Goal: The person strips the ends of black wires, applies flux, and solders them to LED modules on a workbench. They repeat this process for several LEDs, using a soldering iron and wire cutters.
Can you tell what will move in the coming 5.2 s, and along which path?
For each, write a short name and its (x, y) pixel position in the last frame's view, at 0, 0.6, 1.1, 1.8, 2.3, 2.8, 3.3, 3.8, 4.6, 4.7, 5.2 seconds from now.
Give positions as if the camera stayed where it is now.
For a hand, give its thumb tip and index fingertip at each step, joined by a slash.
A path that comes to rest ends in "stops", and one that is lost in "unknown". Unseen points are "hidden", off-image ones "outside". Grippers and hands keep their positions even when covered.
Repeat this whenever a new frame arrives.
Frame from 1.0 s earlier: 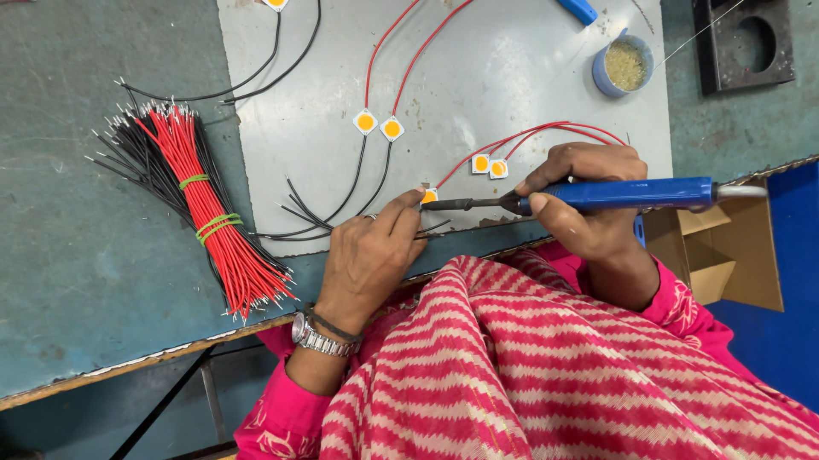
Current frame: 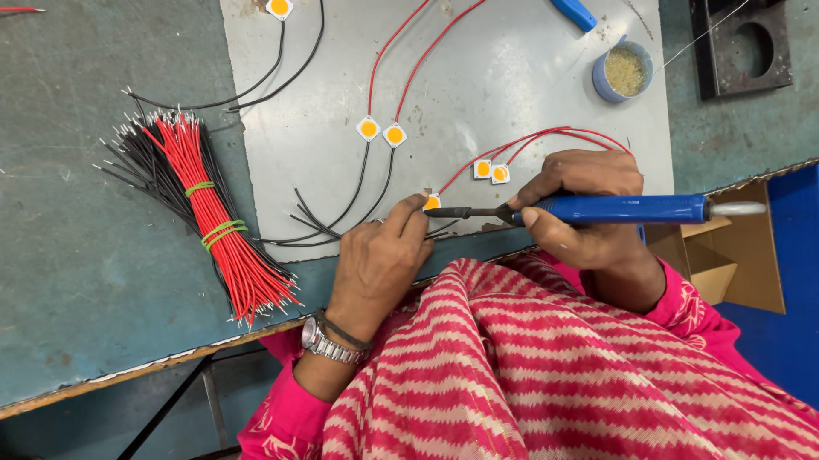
blue soldering iron: (595, 210) (611, 209) (604, 177) (513, 153) (524, 166) (589, 162) (663, 212) (603, 206) (623, 208) (614, 209) (598, 208)
yellow LED module with red lead: (431, 202) (434, 204) (427, 189) (409, 136) stops
yellow LED module with red lead: (482, 169) (482, 169) (482, 169) (478, 171) (462, 194) stops
left hand: (425, 240)/(416, 225) (429, 244)/(424, 217) (415, 223)/(408, 206) (427, 211)/(430, 195) (445, 214)/(440, 218) (442, 220)/(440, 221) (441, 221)/(437, 226) (443, 222)/(440, 220) stops
right hand: (527, 208)/(524, 201) (544, 206)/(542, 198) (587, 191)/(576, 147) (505, 185)/(502, 157) (510, 197)/(520, 174) (573, 186)/(587, 153) (630, 203)/(626, 195) (567, 203)/(559, 197) (581, 205)/(575, 198) (572, 207)/(568, 200) (552, 206)/(553, 201)

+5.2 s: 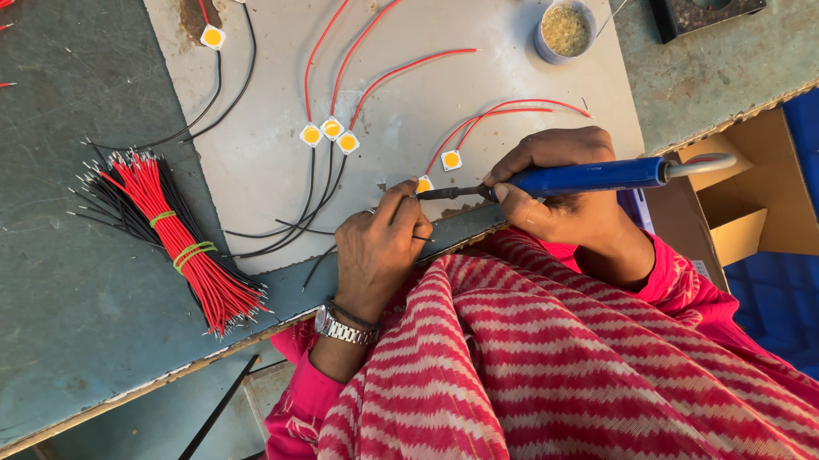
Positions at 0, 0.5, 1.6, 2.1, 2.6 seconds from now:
blue soldering iron: (550, 180) (558, 178) (487, 138) (486, 148) (619, 155)
yellow LED module with red lead: (422, 187) (422, 187) (339, 142) stops
yellow LED module with red lead: (452, 160) (452, 160) (447, 174) stops
short black wire: (326, 253) (325, 253) (351, 239) (350, 222) (352, 221)
left hand: (418, 217)/(411, 212) (417, 217)/(409, 215) (431, 200)/(429, 187) (439, 204)/(432, 192) (436, 202)/(428, 197)
right hand: (503, 186)/(505, 180) (518, 182)/(515, 176) (478, 175)/(473, 145) (479, 180)/(470, 150) (606, 154)/(600, 136)

